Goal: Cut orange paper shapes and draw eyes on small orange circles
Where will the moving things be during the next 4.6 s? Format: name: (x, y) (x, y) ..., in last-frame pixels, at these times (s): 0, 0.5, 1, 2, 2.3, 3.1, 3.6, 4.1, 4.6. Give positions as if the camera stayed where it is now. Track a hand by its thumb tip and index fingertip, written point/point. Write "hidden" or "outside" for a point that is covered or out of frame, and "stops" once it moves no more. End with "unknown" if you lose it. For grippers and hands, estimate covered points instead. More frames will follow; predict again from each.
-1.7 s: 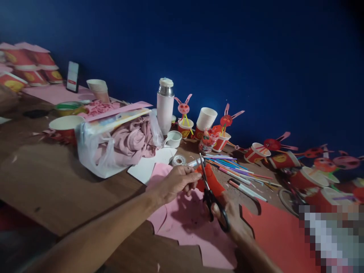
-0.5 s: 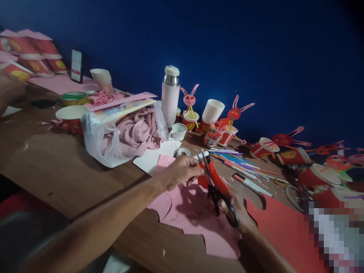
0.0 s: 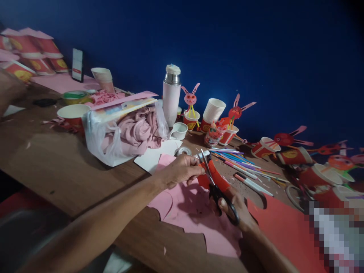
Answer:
black-handled scissors: (214, 188) (216, 186) (217, 187) (217, 188) (224, 185) (227, 182) (239, 182) (255, 173) (242, 174)
orange paper sheet: (212, 176) (214, 174) (212, 173) (212, 173) (215, 166) (228, 169) (213, 172) stops
small orange paper circle: hidden hidden hidden hidden hidden hidden (210, 153) (225, 155) hidden
left hand: (205, 171)/(201, 174) (209, 168)/(200, 174) (207, 166)/(201, 170) (208, 165)/(200, 169) (212, 156)/(205, 160) (229, 160)/(213, 168) (215, 156)/(207, 162) (229, 160)/(221, 162) (237, 156)/(232, 158)
right hand: (219, 199)/(212, 193) (220, 196)/(209, 185) (219, 197)/(210, 182) (225, 198)/(208, 181) (233, 198)/(213, 181) (222, 189)/(218, 173) (246, 194)/(230, 170) (262, 184)/(241, 171) (247, 187)/(230, 173)

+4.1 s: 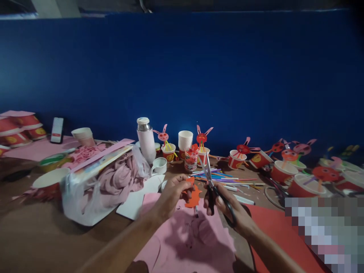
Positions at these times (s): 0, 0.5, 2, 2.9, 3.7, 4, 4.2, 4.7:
black-handled scissors: (212, 190) (205, 194) (205, 197) (205, 199) stops
left hand: (193, 184)/(190, 187) (198, 179)/(197, 181) (197, 183)/(197, 183) (195, 185)/(196, 187) (195, 185)/(196, 187) (198, 180)/(197, 185) (199, 181)/(197, 184) (195, 185)/(195, 187)
right hand: (215, 197)/(205, 191) (207, 203)/(200, 195) (206, 206)/(200, 198) (205, 209)/(200, 200) (204, 209)/(200, 200) (205, 205)/(201, 196) (205, 207)/(201, 198) (205, 210)/(201, 200)

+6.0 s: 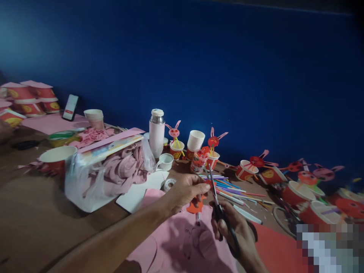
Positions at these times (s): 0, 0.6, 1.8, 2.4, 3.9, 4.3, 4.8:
left hand: (210, 186)/(207, 191) (206, 187)/(206, 190) (205, 188)/(205, 190) (206, 189)/(206, 190) (210, 195)/(209, 194) (209, 194)/(209, 194) (207, 195)/(208, 196)
right hand: (217, 218)/(210, 205) (218, 222)/(210, 209) (217, 223)/(209, 209) (217, 221)/(209, 208) (220, 228)/(209, 211) stops

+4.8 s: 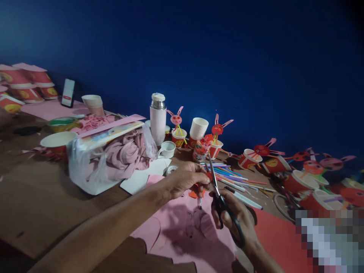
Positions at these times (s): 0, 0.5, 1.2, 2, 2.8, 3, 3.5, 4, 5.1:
black-handled scissors: (219, 198) (218, 200) (217, 201) (217, 203) (225, 204) (232, 193) (237, 180) (236, 185) (236, 178)
small orange paper circle: (209, 176) (206, 177) (204, 177) (202, 178) (205, 183) (207, 181) (214, 174) (223, 190) (219, 192)
left hand: (210, 181)/(211, 182) (206, 182)/(207, 181) (203, 182)/(202, 183) (202, 183)/(201, 184) (203, 188)/(203, 188) (208, 186)/(205, 184) (215, 176)/(213, 180) (227, 192)/(219, 197) (224, 191)/(215, 191)
right hand: (220, 213)/(213, 196) (219, 214)/(212, 199) (219, 215)/(210, 198) (220, 215)/(210, 200) (225, 217)/(218, 201) (234, 203)/(222, 190) (237, 189)/(227, 179) (226, 194)/(228, 179) (229, 190)/(227, 176)

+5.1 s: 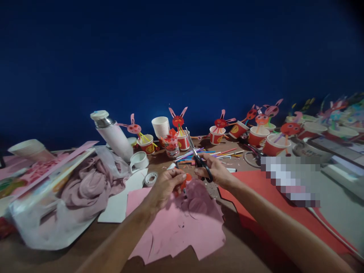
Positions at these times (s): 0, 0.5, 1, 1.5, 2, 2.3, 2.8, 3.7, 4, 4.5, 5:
black-handled scissors: (197, 159) (210, 164) (223, 167) (239, 155) (244, 154) (238, 156) (230, 162) (218, 173) (213, 177) stops
small orange paper circle: (187, 177) (188, 178) (205, 183) (222, 187) (223, 185) (213, 179) stops
right hand: (194, 172)/(192, 160) (206, 173)/(205, 163) (218, 173)/(219, 162) (231, 161)/(235, 154) (236, 159)/(239, 154) (233, 160)/(234, 154) (225, 168)/(226, 159) (220, 181)/(215, 171) (216, 183)/(210, 172) (216, 185)/(210, 174) (216, 186)/(209, 176)

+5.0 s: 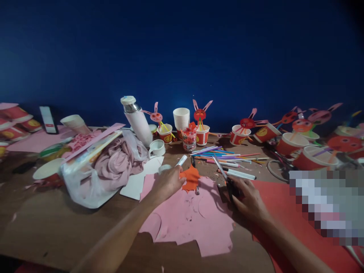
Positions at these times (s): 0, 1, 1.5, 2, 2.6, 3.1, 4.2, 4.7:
black-handled scissors: (227, 181) (229, 182) (225, 197) (222, 202) (218, 205) (216, 206) stops
orange paper sheet: (190, 179) (198, 163) (192, 164) (194, 169) (202, 181) stops
left hand: (182, 179)/(181, 173) (192, 167)/(186, 169) (194, 174)/(189, 174) (198, 181)/(192, 179) (204, 195)/(204, 188) stops
right hand: (230, 191)/(224, 178) (229, 191)/(224, 176) (228, 211)/(220, 200) (220, 216)/(215, 205) (222, 221)/(213, 209) (223, 222)/(212, 210) (219, 221)/(213, 212) (219, 221)/(213, 211)

